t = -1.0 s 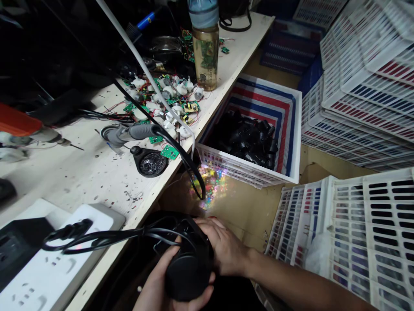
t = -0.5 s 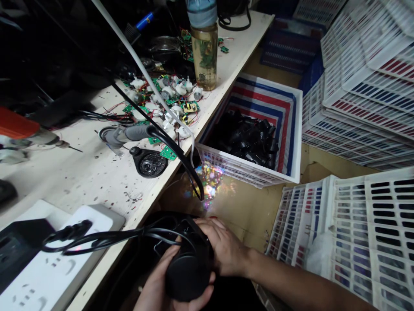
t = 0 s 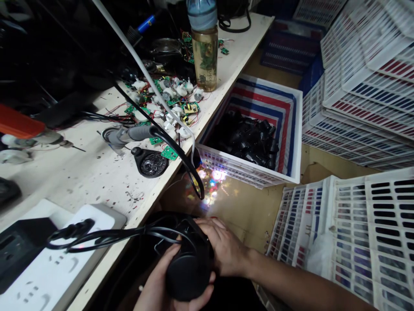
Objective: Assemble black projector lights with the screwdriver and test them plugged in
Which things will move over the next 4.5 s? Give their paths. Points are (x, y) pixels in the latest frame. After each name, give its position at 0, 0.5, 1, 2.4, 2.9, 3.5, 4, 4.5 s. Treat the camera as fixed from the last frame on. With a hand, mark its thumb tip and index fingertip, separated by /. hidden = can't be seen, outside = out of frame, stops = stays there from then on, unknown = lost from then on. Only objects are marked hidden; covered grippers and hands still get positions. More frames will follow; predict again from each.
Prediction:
right hand: (195, 268)/(191, 229) (195, 268)/(190, 230) (196, 273)/(192, 231) (61, 259)/(76, 236) unknown

